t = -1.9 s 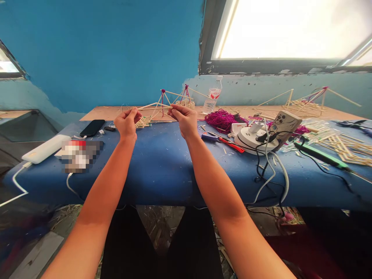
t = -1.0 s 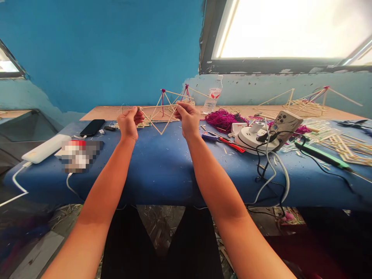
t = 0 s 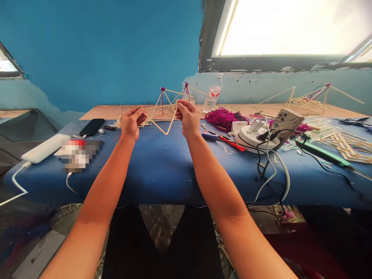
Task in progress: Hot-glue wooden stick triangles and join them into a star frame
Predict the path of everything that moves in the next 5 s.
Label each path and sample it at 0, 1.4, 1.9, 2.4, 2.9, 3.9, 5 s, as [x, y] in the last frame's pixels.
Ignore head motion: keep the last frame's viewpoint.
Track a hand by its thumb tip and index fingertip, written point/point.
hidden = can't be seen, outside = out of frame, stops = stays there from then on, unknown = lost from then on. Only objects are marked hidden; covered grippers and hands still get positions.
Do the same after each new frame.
wooden stick triangle: [162, 116] [162, 117] [164, 118] [162, 122] [159, 128] [156, 127] [165, 98]
left hand: [144, 107]/[142, 107] [146, 103]/[139, 115] [148, 105]/[141, 116] [156, 114]/[154, 109] [158, 115]/[159, 118] [158, 116]/[160, 118] [131, 115]/[131, 115]
right hand: [177, 103]/[177, 102] [173, 104]/[172, 105] [178, 100]/[175, 105] [164, 110]/[166, 113] [161, 112]/[162, 112] [162, 115]/[162, 116] [171, 106]/[176, 108]

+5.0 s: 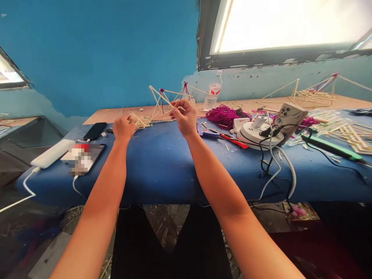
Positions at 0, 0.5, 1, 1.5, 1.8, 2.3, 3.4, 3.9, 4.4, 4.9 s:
wooden stick triangle: [164, 99] [161, 115] [168, 123] [150, 154] [152, 152] [152, 154] [153, 153] stops
wooden stick star frame: [138, 122] [136, 117] [153, 157] stops
left hand: [132, 117]/[133, 117] [138, 129]/[140, 126] [142, 166]/[146, 156] [138, 167]/[135, 159] [137, 166]/[137, 160] [137, 167]/[135, 159] [141, 167]/[137, 156] [141, 163]/[140, 160] [141, 163]/[141, 158] [142, 160]/[139, 152]
right hand: [170, 106]/[176, 108] [168, 106]/[174, 105] [192, 132]/[197, 131] [168, 157]/[168, 156] [169, 160]/[168, 157] [169, 162]/[170, 158] [170, 161]/[169, 151] [168, 159]/[166, 154] [168, 159]/[165, 153] [169, 160]/[167, 150]

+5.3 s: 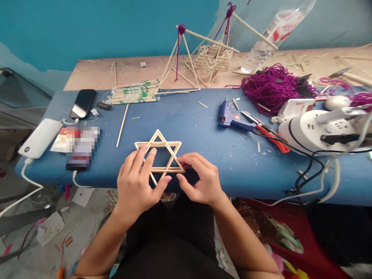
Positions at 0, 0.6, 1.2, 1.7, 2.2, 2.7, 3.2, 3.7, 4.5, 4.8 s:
wooden stick triangle: [160, 157] [147, 165] [149, 164] [169, 153] [170, 148] [170, 149] [167, 147] [168, 146] [147, 130] [139, 125]
wooden stick star frame: [159, 157] [145, 164] [146, 163] [168, 154] [168, 150] [169, 150] [166, 148] stops
blue hot glue gun: [231, 119] [231, 119] [231, 119] [231, 119] [231, 119] [231, 122] [222, 129] [232, 128] [213, 128] [211, 131]
left hand: [168, 175]/[158, 149] [153, 175]/[144, 149] [153, 173]/[147, 151] [168, 165]/[173, 141] [165, 162]/[175, 137] [165, 162]/[176, 136] stops
right hand: [179, 174]/[176, 163] [166, 200]/[157, 182] [164, 172]/[160, 173] [178, 167]/[176, 170] [230, 136]/[229, 124] [232, 131]/[228, 116] [224, 140]/[226, 124] [220, 132]/[228, 123] [208, 136]/[214, 127] [206, 138]/[211, 130]

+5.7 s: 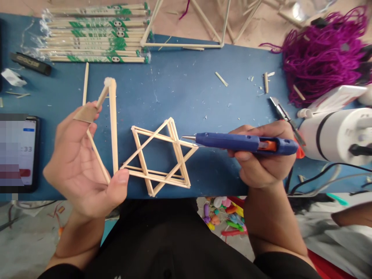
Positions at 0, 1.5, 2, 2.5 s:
blue hot glue gun: [244, 144] hidden hidden [242, 172]

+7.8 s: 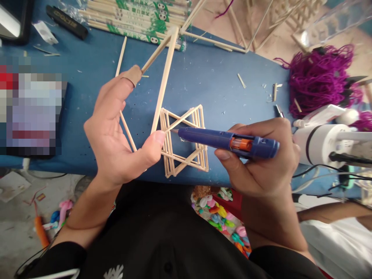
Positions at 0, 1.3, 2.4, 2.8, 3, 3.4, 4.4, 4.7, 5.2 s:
wooden stick triangle: [145, 97] [144, 99] [144, 101] [142, 102] [143, 100] [143, 100] [137, 99] [138, 109] [175, 164]
blue hot glue gun: [227, 142] [225, 138] [258, 115] [243, 117] [243, 117] [240, 117] [263, 105] [252, 119] [273, 123]
left hand: [162, 136]/[153, 72] [164, 133]/[149, 71] [158, 132]/[147, 73] [154, 126]/[149, 74] [157, 127]/[147, 73] [159, 126]/[147, 73] [156, 126]/[138, 77] [154, 143]/[137, 81] [210, 195]/[187, 161]
right hand: [204, 153]/[223, 132] [205, 150]/[221, 130] [237, 126]/[257, 115] [226, 129]/[242, 115] [225, 130]/[243, 117] [225, 128]/[241, 113] [240, 124]/[244, 101] [256, 137]/[259, 113] [192, 225]/[198, 240]

